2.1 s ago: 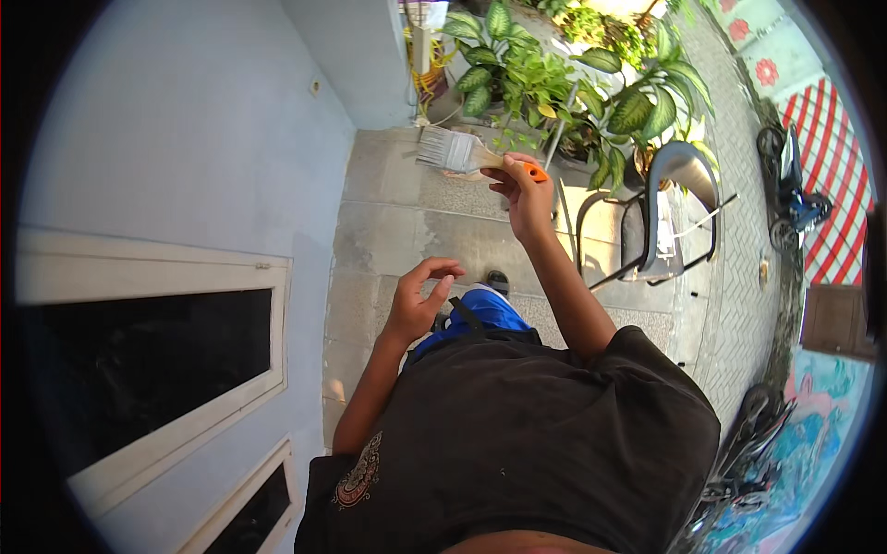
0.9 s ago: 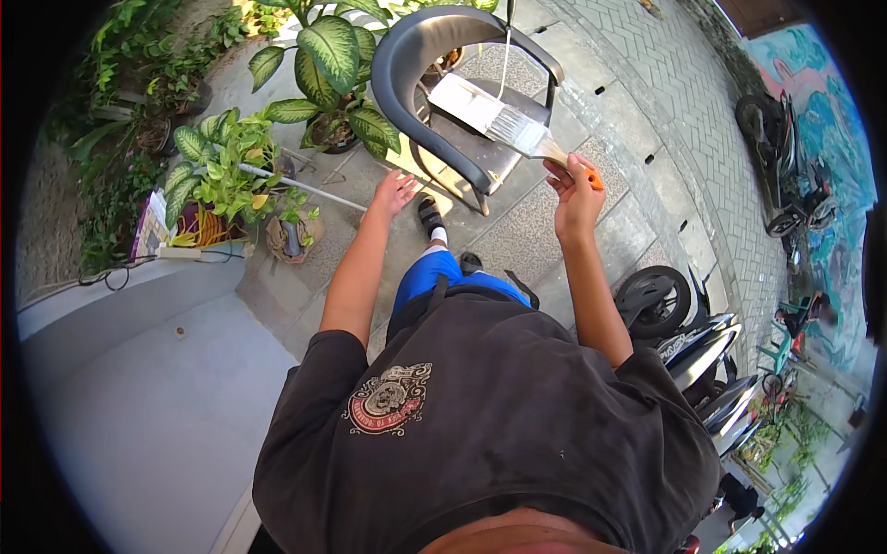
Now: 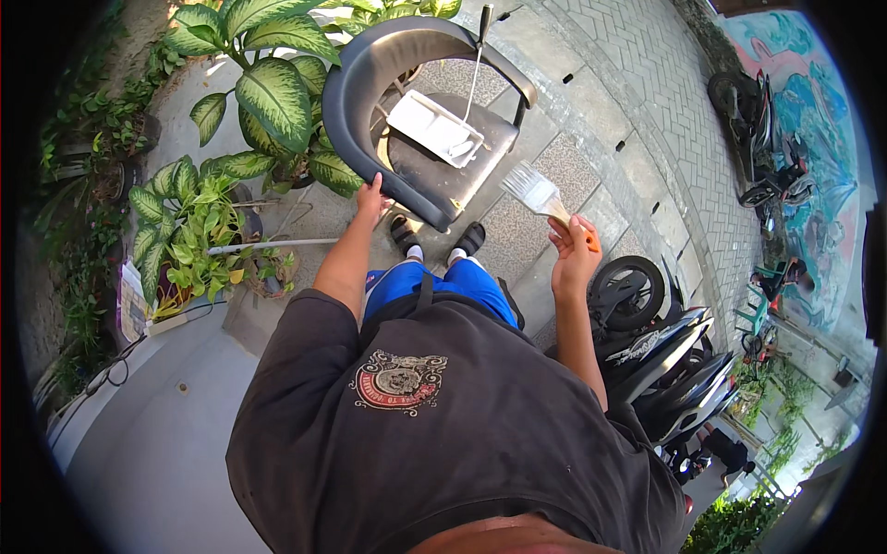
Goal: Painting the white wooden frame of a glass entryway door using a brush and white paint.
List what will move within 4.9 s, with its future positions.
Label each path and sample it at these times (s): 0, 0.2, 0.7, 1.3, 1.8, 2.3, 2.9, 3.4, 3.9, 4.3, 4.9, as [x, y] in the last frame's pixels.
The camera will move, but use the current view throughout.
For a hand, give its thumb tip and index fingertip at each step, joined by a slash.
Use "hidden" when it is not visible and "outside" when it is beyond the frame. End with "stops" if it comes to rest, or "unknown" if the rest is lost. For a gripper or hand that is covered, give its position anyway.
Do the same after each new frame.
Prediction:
paintbrush with orange-tipped wooden handle: [550, 205] [550, 203] [525, 166] [468, 84] [418, 83] [409, 97] [406, 94] [419, 107] [429, 112] [430, 113] [447, 85]
black armchair with curved backrest: [427, 122] [425, 113] [420, 111] [414, 102] [406, 104] stops
left hand: [379, 173]/[382, 183] [362, 151]/[363, 164] [355, 158]/[351, 168] [366, 165]/[361, 174] [364, 169]/[356, 181] stops
right hand: [575, 220]/[573, 215] [571, 218]/[570, 214] [550, 175]/[549, 173] [488, 78]/[486, 79] [421, 82]/[423, 78] [405, 97]/[411, 96] [403, 96]/[407, 93] [425, 111]/[421, 109] [439, 113]/[433, 112] [438, 114]/[433, 113] [466, 76]/[459, 78]

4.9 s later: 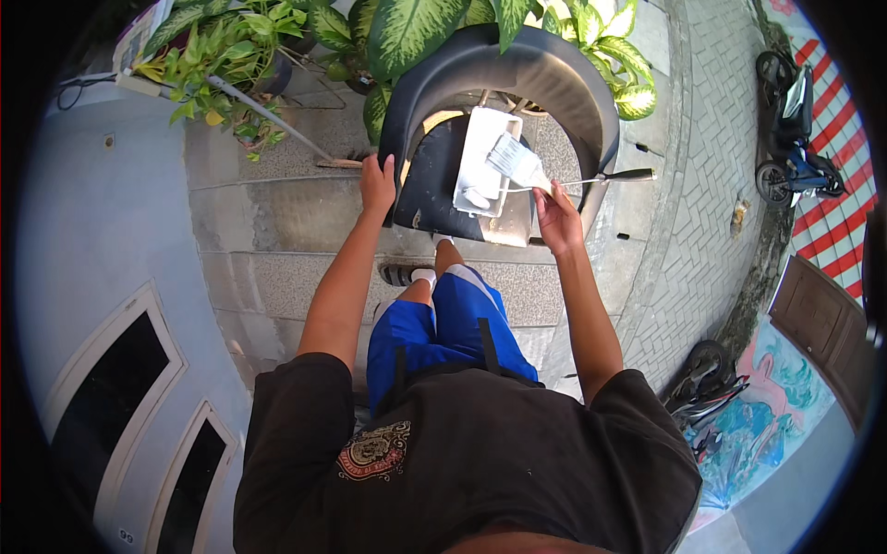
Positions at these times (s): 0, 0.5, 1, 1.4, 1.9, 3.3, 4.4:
paintbrush with orange-tipped wooden handle: [534, 175] [319, 241] [192, 380] [171, 378] [112, 330] hidden hidden
left hand: [388, 158]/[375, 152] [303, 326]/[303, 317] [277, 439]/[271, 433] [259, 439]/[256, 433] [182, 410]/[179, 403] [99, 433]/[95, 432] [92, 429]/[89, 425]
right hand: [557, 189]/[550, 180] [353, 233]/[341, 231] [192, 367]/[192, 373] [166, 365]/[167, 369] [108, 318]/[109, 313] unknown

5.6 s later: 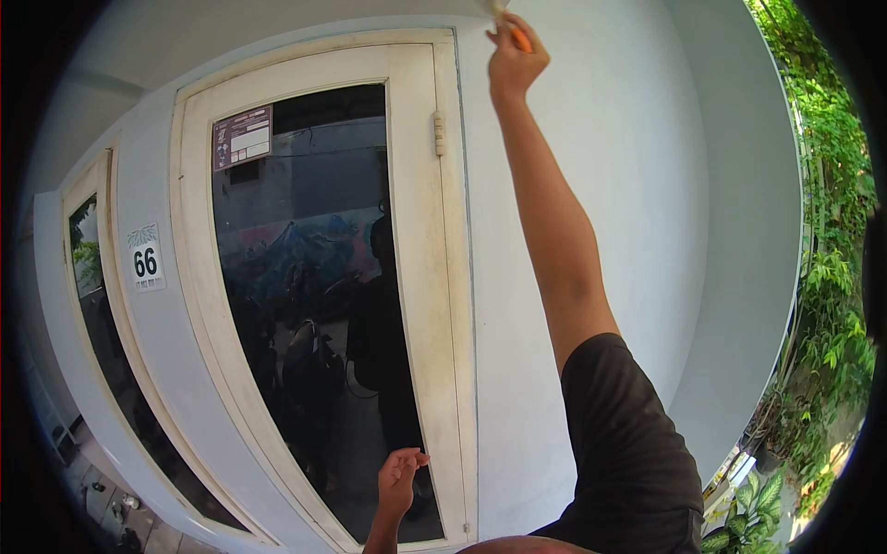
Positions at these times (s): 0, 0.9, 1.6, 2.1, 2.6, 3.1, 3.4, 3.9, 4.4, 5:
paintbrush with orange-tipped wooden handle: [503, 17] [530, 18] [478, 28] [365, 32] [484, 30] [399, 13] [452, 20] [398, 13] [529, 29] [391, 15]
left hand: [411, 457]/[419, 452] [410, 458]/[417, 452] [413, 458]/[420, 453] [377, 464]/[384, 458] [369, 460]/[375, 455] [365, 463]/[372, 457] [373, 460]/[381, 456] [369, 464]/[380, 459] [361, 470]/[371, 466] [378, 468]/[388, 465]
right hand: [505, 21]/[506, 15] [529, 20]/[529, 14] [472, 26]/[474, 19] [370, 37]/[369, 31] [483, 41]/[486, 36] [399, 18]/[405, 12] [461, 34]/[473, 32] [393, 31]/[402, 10] [508, 48]/[526, 31] [396, 27]/[397, 5]

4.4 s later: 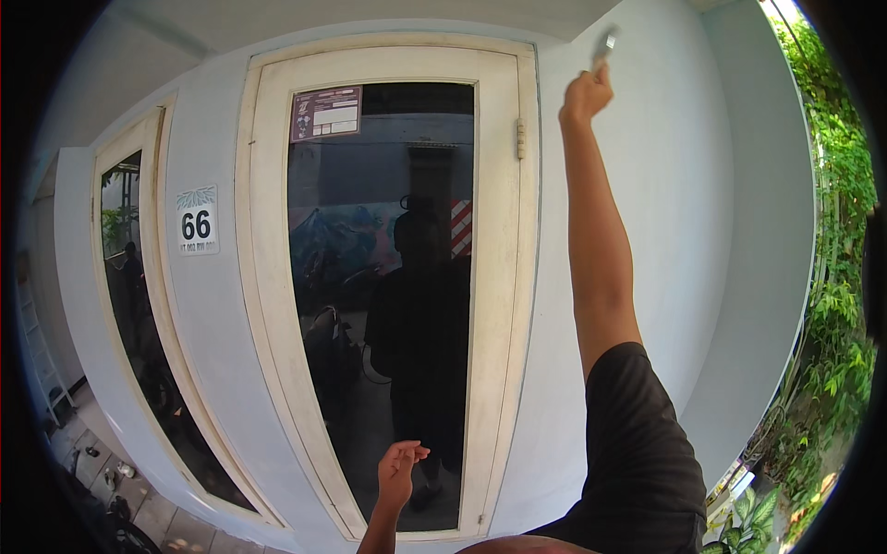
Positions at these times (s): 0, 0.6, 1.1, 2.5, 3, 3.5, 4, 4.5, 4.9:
paintbrush with orange-tipped wooden handle: [601, 57] [487, 24] [574, 30] [524, 45] [551, 59] [544, 372] [622, 516] outside hidden
left hand: [410, 448]/[419, 444] [427, 447]/[436, 444] [429, 446]/[436, 441] [420, 451]/[427, 447] [438, 454]/[444, 450] [466, 515]/[473, 513] outside outside unknown
right hand: [582, 72]/[598, 58] [492, 37]/[492, 15] [558, 34]/[574, 16] [520, 61]/[524, 42] [545, 71]/[550, 51] [551, 402]/[553, 377] [629, 540]/[627, 523] outside unknown

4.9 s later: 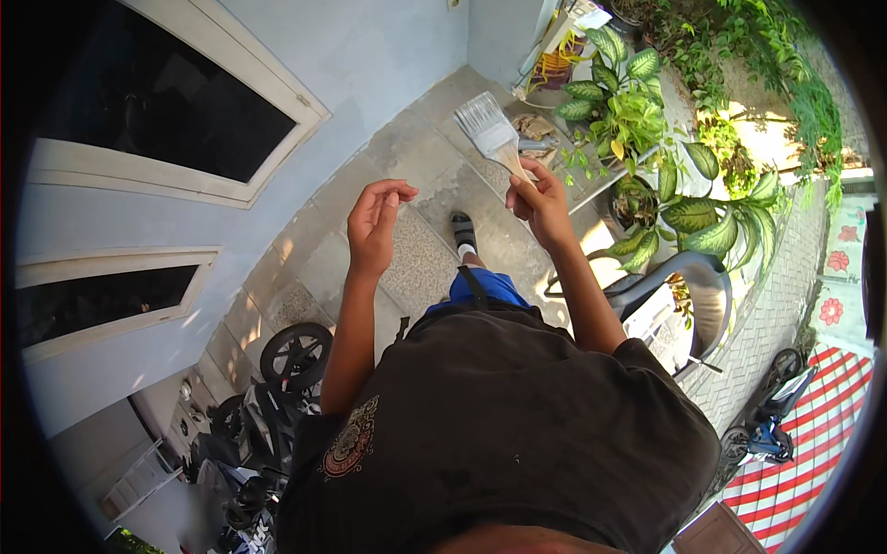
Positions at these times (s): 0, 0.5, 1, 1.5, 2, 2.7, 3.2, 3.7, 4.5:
paintbrush with orange-tipped wooden handle: [504, 152] [546, 258] [579, 295] [632, 358] [635, 414] [684, 433] [691, 435] [691, 419] [675, 392]
left hand: [392, 195]/[401, 182] [441, 312]/[449, 297] [509, 394]/[512, 383] [566, 448]/[573, 440] [582, 483]/[588, 476] outside outside outside [751, 538]/[756, 539]
right hand: [513, 177]/[509, 162] [555, 287]/[550, 266] [594, 317]/[585, 301] [637, 375]/[633, 360] [635, 428]/[636, 416] [679, 446]/[681, 434] [685, 449]/[688, 438] [681, 435]/[685, 423] [665, 409]/[669, 397]

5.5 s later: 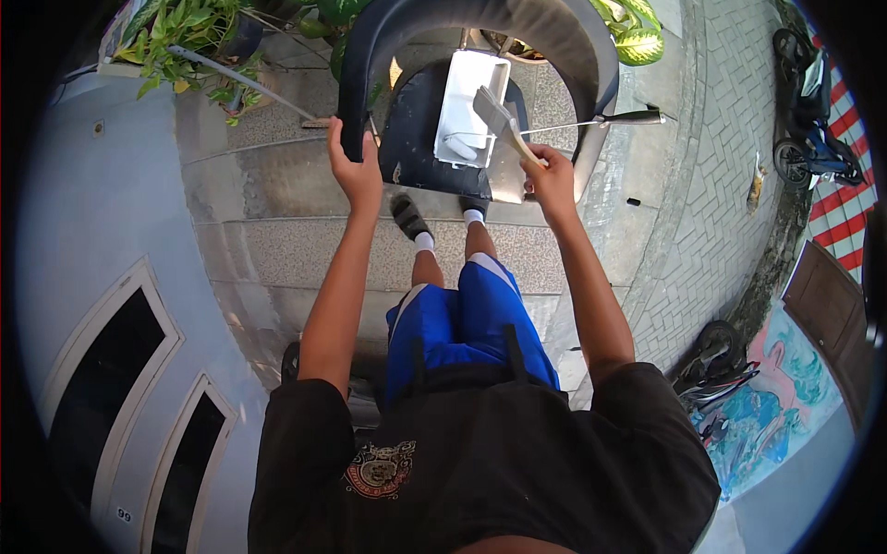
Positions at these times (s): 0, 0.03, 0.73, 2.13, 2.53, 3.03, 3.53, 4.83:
paintbrush with orange-tipped wooden handle: [510, 132] [512, 121] [492, 75] [484, 83] [488, 94] [487, 78] [474, 107] [522, 104]
right hand: [520, 170]/[519, 158] [522, 154]/[523, 143] [493, 73]/[497, 71] [486, 88]/[488, 84] [492, 98]/[493, 94] [489, 79]/[493, 76] [478, 112]/[478, 107] [555, 112]/[551, 105]

